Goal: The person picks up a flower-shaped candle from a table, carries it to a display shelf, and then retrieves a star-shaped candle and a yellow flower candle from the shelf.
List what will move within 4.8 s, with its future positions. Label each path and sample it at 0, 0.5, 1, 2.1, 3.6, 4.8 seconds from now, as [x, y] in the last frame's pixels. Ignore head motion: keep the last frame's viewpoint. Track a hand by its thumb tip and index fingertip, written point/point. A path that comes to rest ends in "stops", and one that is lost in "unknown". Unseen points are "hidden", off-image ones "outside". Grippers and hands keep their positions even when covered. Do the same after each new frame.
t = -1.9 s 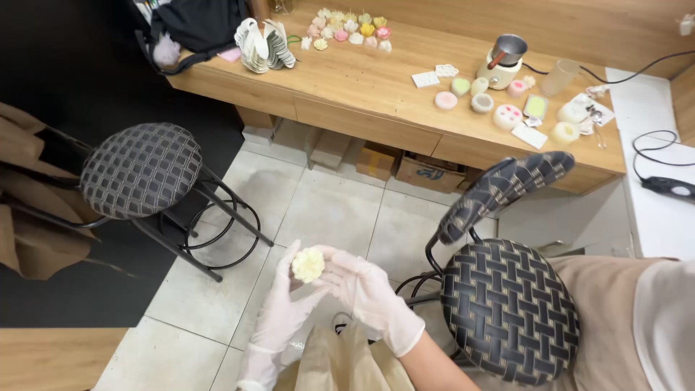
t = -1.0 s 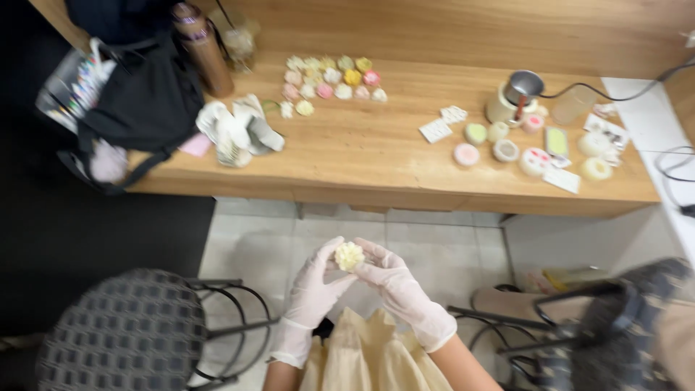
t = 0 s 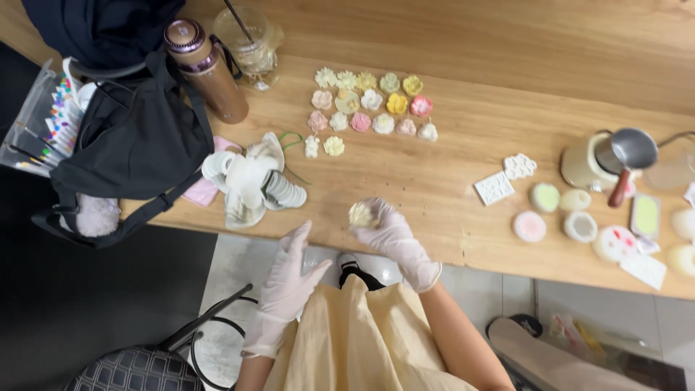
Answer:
cream flower candle: [362, 215] [378, 170] [378, 179] [378, 179] hidden hidden
left hand: [327, 263]/[306, 222] [313, 270]/[294, 236] [304, 251]/[289, 221] outside outside unknown
right hand: [353, 228]/[360, 207] [371, 173]/[388, 150] [363, 168]/[382, 142] [191, 342]/[186, 342] outside unknown

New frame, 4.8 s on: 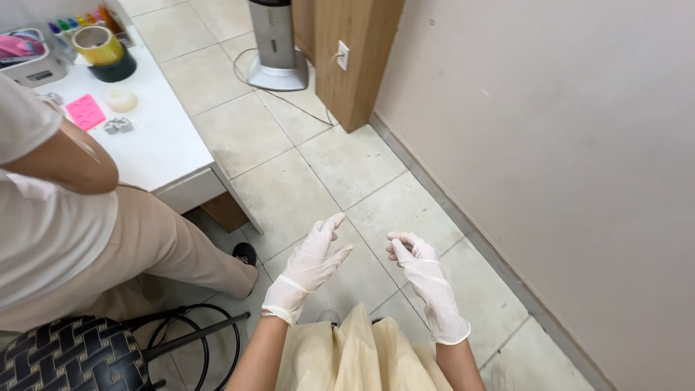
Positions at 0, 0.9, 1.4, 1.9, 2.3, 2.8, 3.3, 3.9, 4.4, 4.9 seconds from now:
left hand: [350, 250]/[341, 217] [299, 85]/[271, 59] [266, 35]/[243, 19] outside outside outside outside outside outside outside
right hand: [395, 244]/[388, 240] [319, 72]/[315, 76] [291, 32]/[285, 35] outside/[190, 4] outside outside outside outside outside outside

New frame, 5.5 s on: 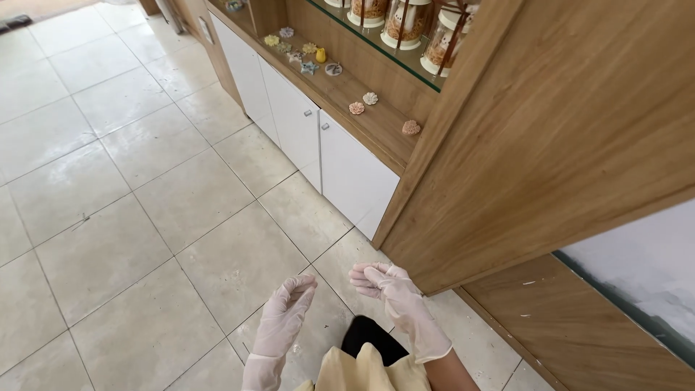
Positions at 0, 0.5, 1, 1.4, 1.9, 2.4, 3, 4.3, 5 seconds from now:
peach flower candle: [356, 108] [356, 108] [356, 108] [356, 108] [369, 113] [365, 107] [338, 85] [189, 344] outside
left hand: [311, 293]/[314, 281] [327, 205]/[323, 191] [348, 148]/[342, 135] [361, 132]/[365, 108] [362, 130]/[373, 112] [357, 121]/[363, 112] [321, 104]/[351, 82] [190, 315]/[231, 353] outside
right hand: [369, 268]/[357, 270] [371, 190]/[361, 193] [391, 144]/[382, 146] [413, 128]/[406, 129] [392, 129]/[386, 129] [355, 134]/[355, 133] [338, 125]/[358, 121] outside/[213, 383] outside

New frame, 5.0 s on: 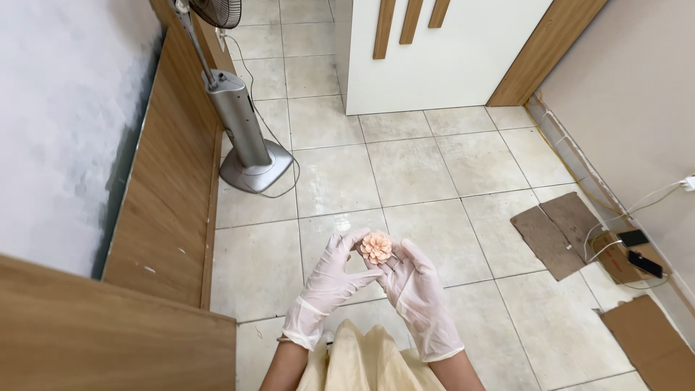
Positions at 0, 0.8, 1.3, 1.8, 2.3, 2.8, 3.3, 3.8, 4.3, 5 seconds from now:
peach flower candle: [376, 247] [363, 96] [357, 29] outside outside outside outside outside outside outside
left hand: [381, 277]/[368, 232] [371, 110]/[354, 97] [367, 42]/[342, 23] outside outside outside outside outside outside outside
right hand: [407, 242]/[380, 239] [388, 92]/[366, 98] [380, 23]/[361, 32] outside outside outside outside outside outside outside

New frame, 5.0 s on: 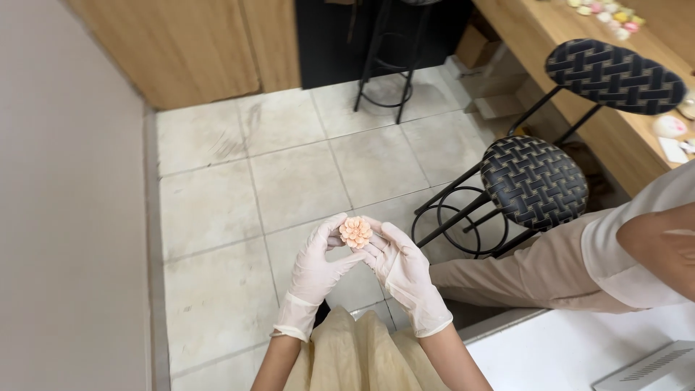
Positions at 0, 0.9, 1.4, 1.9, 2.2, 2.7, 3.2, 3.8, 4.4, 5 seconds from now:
peach flower candle: [355, 231] [376, 112] [430, 72] [468, 34] [485, 11] [510, 10] [570, 42] [593, 80] [586, 85] [601, 95]
left hand: [361, 255]/[343, 216] [379, 141]/[372, 111] [425, 101]/[420, 76] [460, 63]/[461, 46] [473, 42]/[480, 20] [496, 34]/[507, 7] [543, 42]/[551, 16] [544, 51]/[555, 23] [542, 54]/[554, 33] [551, 55]/[562, 37]
right hand: [388, 225]/[360, 220] [406, 120]/[388, 115] [454, 83]/[436, 78] [481, 49]/[469, 51] [484, 26]/[481, 32] [494, 28]/[509, 33] [552, 54]/[563, 56] [575, 88]/[592, 87] [565, 93]/[588, 93] [575, 93]/[603, 96]

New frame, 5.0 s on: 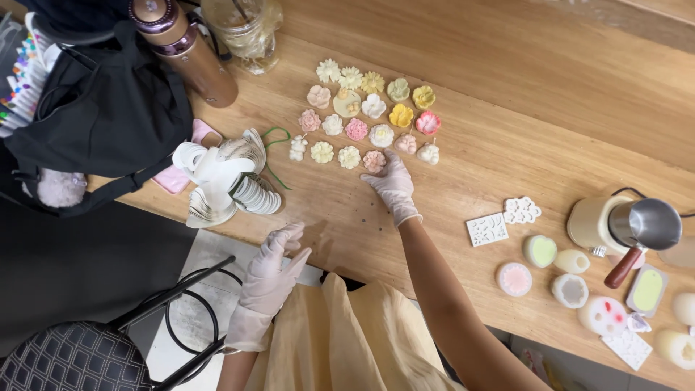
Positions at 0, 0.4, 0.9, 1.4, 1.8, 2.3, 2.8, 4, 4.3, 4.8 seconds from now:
left hand: [308, 256]/[299, 227] [316, 267]/[310, 243] [167, 337]/[115, 303] outside outside outside outside unknown
right hand: [360, 176]/[386, 150] [404, 210]/[409, 202] outside/[187, 387] outside outside unknown

